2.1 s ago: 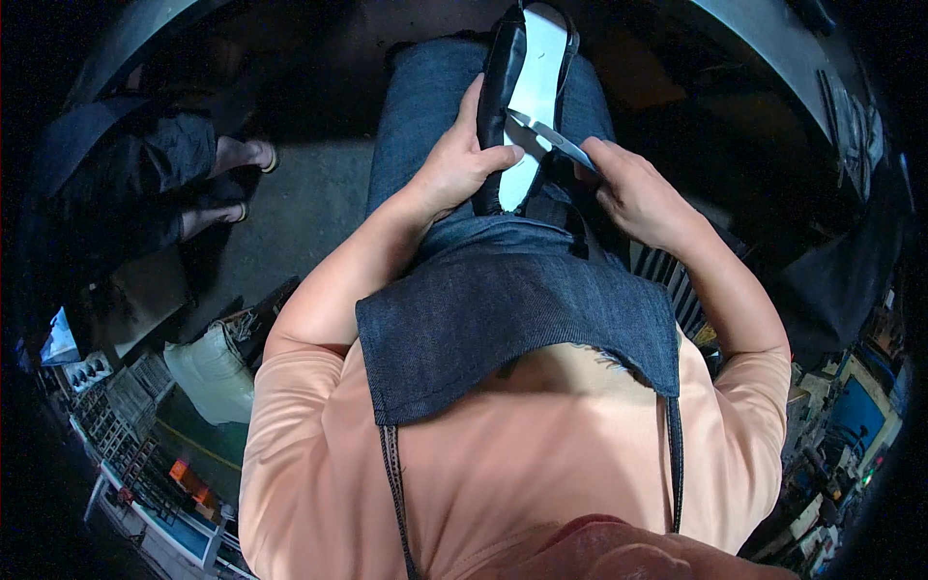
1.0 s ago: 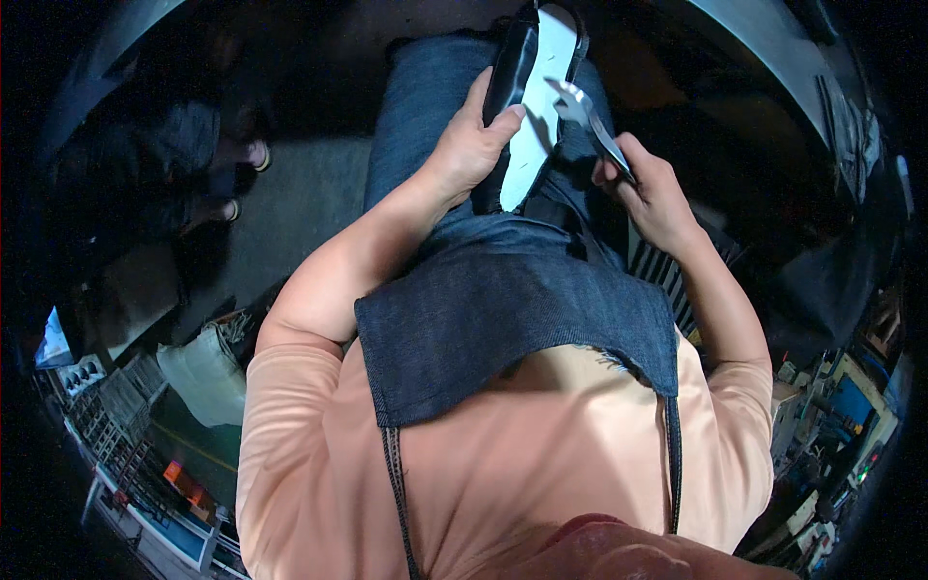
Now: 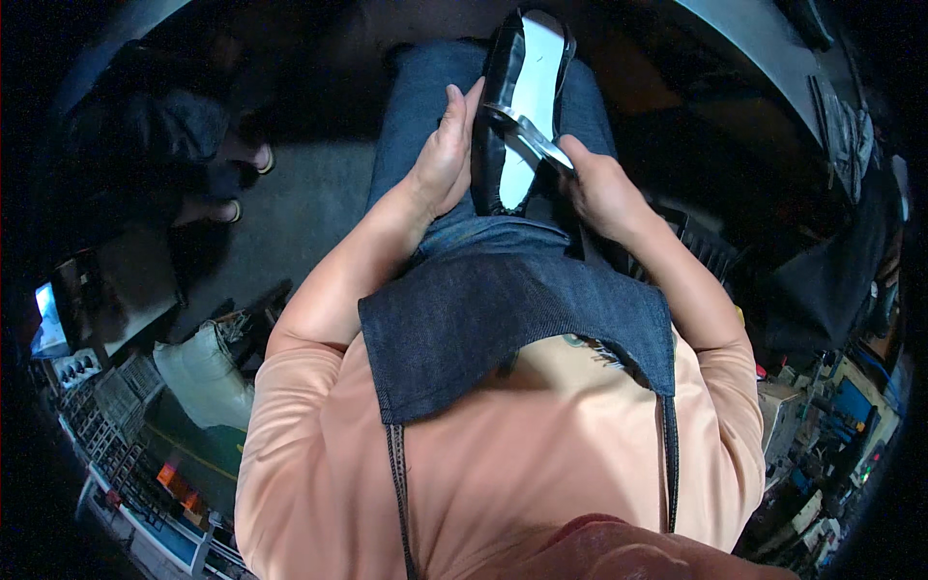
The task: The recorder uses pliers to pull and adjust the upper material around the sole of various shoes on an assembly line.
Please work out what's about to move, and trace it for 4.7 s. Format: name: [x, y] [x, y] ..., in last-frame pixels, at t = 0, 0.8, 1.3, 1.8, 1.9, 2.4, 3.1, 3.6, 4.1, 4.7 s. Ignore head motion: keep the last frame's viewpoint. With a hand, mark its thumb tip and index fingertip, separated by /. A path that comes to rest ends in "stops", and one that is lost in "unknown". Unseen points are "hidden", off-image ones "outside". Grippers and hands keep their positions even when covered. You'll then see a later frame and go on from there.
metal lasting pliers: [536, 139] [615, 110] outside [579, 105] [566, 121] [558, 121] [546, 115] [545, 123] [573, 116] [556, 116]
black leather shoe with white insole: [522, 110] [518, 84] [591, 155] [516, 98] [506, 98] [505, 100] [508, 99] [505, 98] [510, 99] [514, 97]
left hand: [455, 86]/[501, 82] [498, 93]/[502, 78] [563, 196]/[576, 89] [513, 55]/[494, 52] [491, 52]/[464, 52] [485, 104]/[486, 93] [506, 125]/[458, 90] [489, 98]/[453, 82] [512, 104]/[474, 66] [484, 76]/[473, 70]
right hand: [578, 172]/[571, 161] [550, 161]/[591, 143] [611, 115]/[628, 48] [603, 177]/[584, 145] [589, 186]/[570, 155] [595, 188]/[565, 161] [599, 146]/[576, 135] [584, 141]/[577, 136] [604, 168]/[598, 161] [593, 161]/[580, 153]

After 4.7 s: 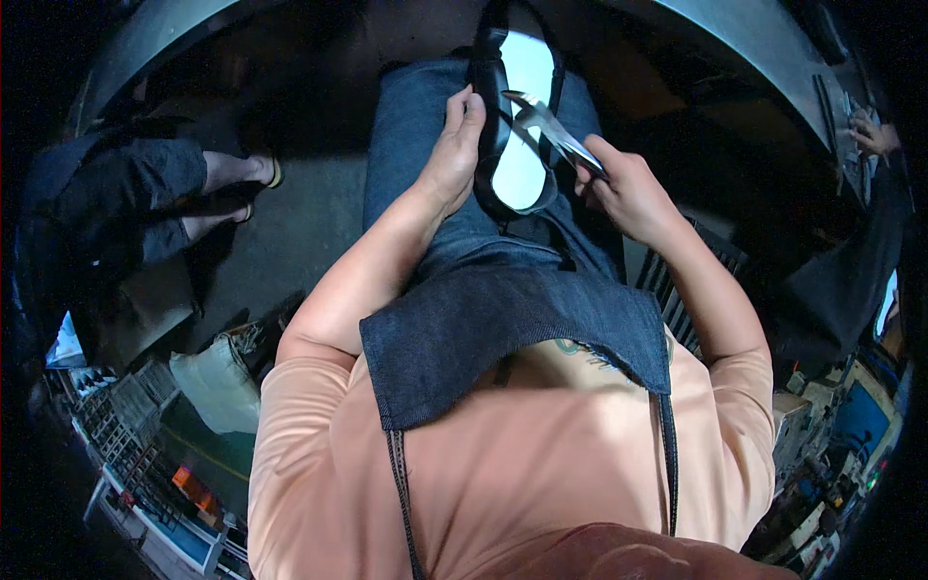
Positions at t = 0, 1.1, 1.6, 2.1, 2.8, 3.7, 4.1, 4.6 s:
metal lasting pliers: [558, 133] [564, 110] [575, 116] [591, 96] [557, 123] [620, 142] [532, 150] [561, 146]
black leather shoe with white insole: [516, 113] [520, 137] [511, 132] [526, 134] [521, 134] [555, 113] hidden hidden
left hand: [484, 95]/[476, 85] [529, 132]/[506, 100] [510, 77]/[515, 78] [536, 89]/[525, 84] [468, 65]/[526, 78] [541, 112]/[510, 48] unknown
right hand: [596, 178]/[583, 171] [609, 141]/[600, 129] [604, 140]/[604, 142] [611, 160]/[604, 146] [590, 153]/[582, 145] [613, 183]/[617, 174] [572, 181]/[569, 168] [584, 187]/[589, 171]

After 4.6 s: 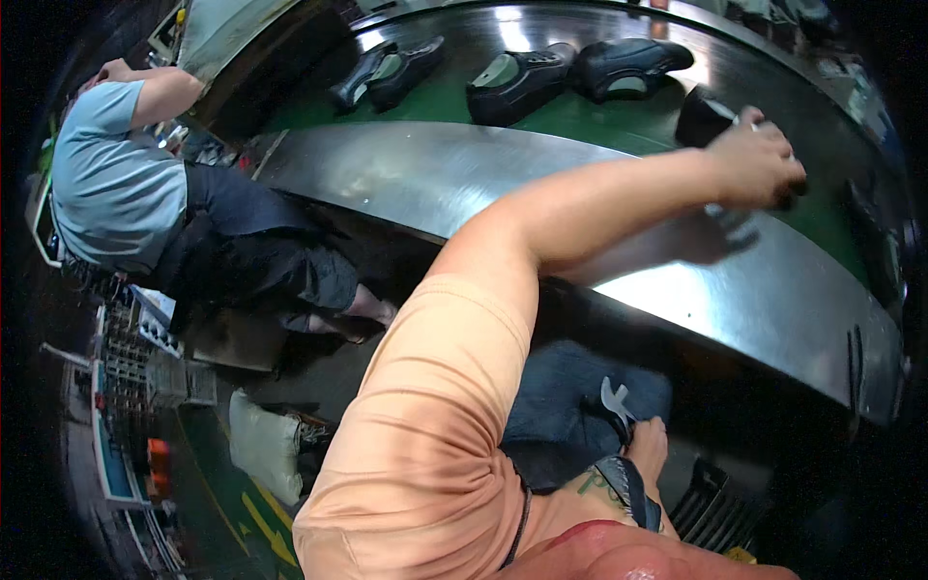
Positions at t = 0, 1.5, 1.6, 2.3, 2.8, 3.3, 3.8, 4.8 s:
metal lasting pliers: [619, 407] [637, 389] [630, 384] [657, 120] [670, 142] [643, 228] [683, 267] [601, 337]
black leather shoe with white insole: [628, 68] [627, 141] [607, 156] [567, 200] [592, 202] [522, 207] [531, 231] [531, 426]
left hand: [771, 187]/[794, 166] [632, 126]/[608, 118] [604, 149]/[585, 122] [519, 194]/[497, 164] [543, 278]/[550, 258] [546, 221]/[542, 211] [524, 270]/[543, 229] [556, 399]/[565, 329]
right hand: [626, 444]/[633, 433] [640, 428]/[650, 412] [639, 418]/[649, 407] [679, 176]/[663, 146] [683, 179]/[684, 164] [630, 279]/[630, 260] [639, 291]/[653, 283] [550, 408]/[600, 380]

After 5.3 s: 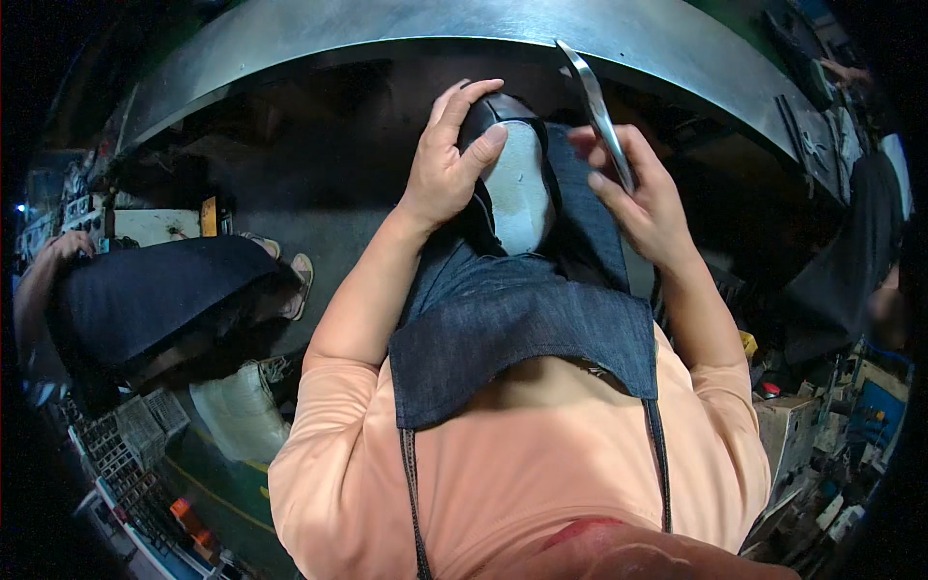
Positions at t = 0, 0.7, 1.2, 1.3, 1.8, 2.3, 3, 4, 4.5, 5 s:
metal lasting pliers: [599, 110] [576, 150] [558, 150] [566, 151] [569, 138] [574, 145] [570, 156] [533, 70] [526, 70] [531, 75]
left hand: [504, 135]/[497, 93] [509, 104]/[509, 88] [507, 125]/[501, 82] [509, 127]/[500, 82] [519, 123]/[507, 79] [519, 114]/[513, 80] [494, 112]/[497, 78] [486, 131]/[484, 93] [463, 129]/[494, 86] [485, 124]/[490, 91]
right hand: [591, 178]/[588, 147] [599, 225]/[583, 200] [565, 199]/[560, 184] [574, 212]/[560, 188] [587, 192]/[586, 183] [586, 207]/[572, 188] [588, 206]/[584, 201] [516, 144]/[535, 108] [506, 143]/[534, 115] [513, 141]/[540, 118]

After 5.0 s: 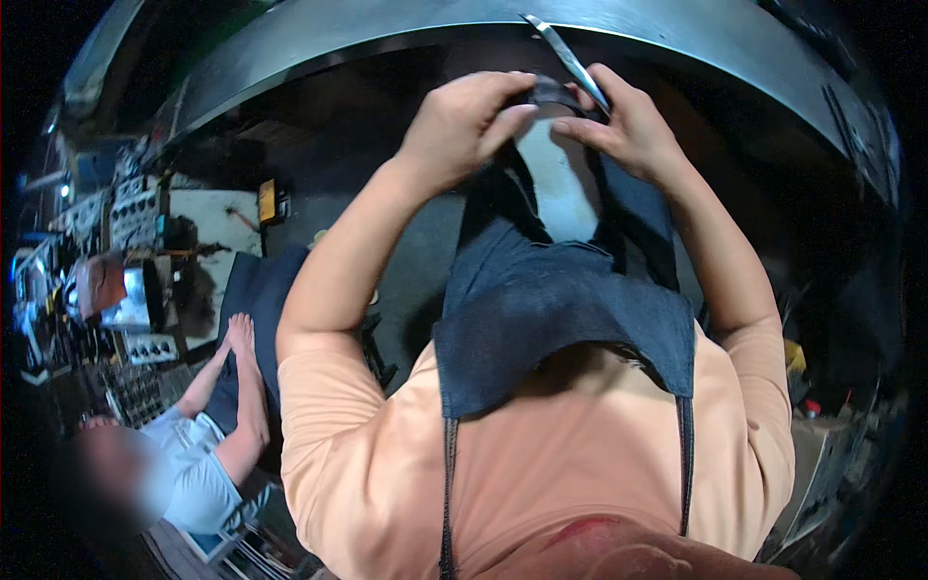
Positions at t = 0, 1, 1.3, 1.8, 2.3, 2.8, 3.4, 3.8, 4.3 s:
metal lasting pliers: [570, 64] [609, 137] [606, 129] [607, 135] [609, 132] [622, 148] [621, 144] [625, 155] [655, 158]
black leather shoe with white insole: [554, 165] [565, 167] [563, 164] [565, 165] [572, 167] [584, 166] stops
left hand: [525, 112]/[529, 79] [554, 111]/[550, 71] [555, 114]/[551, 68] [560, 112]/[559, 73] [572, 107]/[572, 66] [573, 148]/[547, 120] [578, 151]/[552, 122] [574, 135]/[546, 116] [596, 130]/[557, 111]
right hand: [554, 130]/[582, 107] [630, 199]/[617, 179] [623, 179]/[621, 175] [620, 189]/[618, 171] [612, 166]/[615, 157] [649, 200]/[620, 172] [657, 177]/[644, 163] [653, 177]/[650, 169] [681, 201]/[676, 192]

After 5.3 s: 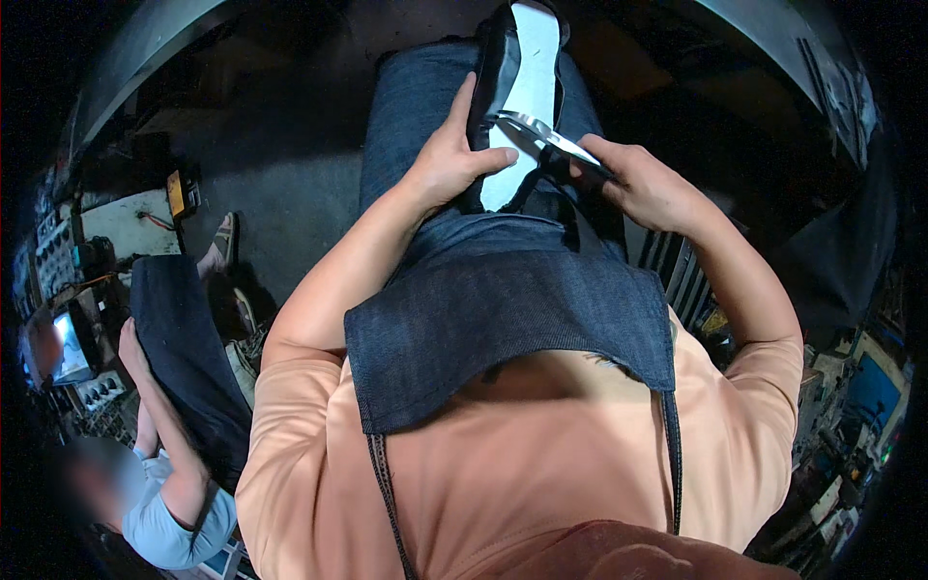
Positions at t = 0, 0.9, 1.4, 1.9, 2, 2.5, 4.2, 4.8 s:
metal lasting pliers: [552, 139] [579, 153] [553, 130] [537, 141] [527, 145] [607, 116] [508, 121] [543, 121]
black leather shoe with white insole: [519, 106] [521, 112] [517, 106] [521, 106] [526, 103] [514, 87] [496, 107] [502, 101]
left hand: [521, 158]/[469, 79] [521, 111]/[484, 76] [514, 171]/[469, 80] [509, 177]/[472, 83] [514, 176]/[476, 84] [499, 86]/[508, 81] [466, 145]/[450, 109] [486, 123]/[454, 85]
right hand: [609, 185]/[583, 171] [618, 186]/[605, 170] [576, 166]/[571, 163] [574, 174]/[569, 166] [568, 168]/[563, 159] [543, 174]/[586, 144] [534, 163]/[535, 147] [598, 164]/[563, 141]

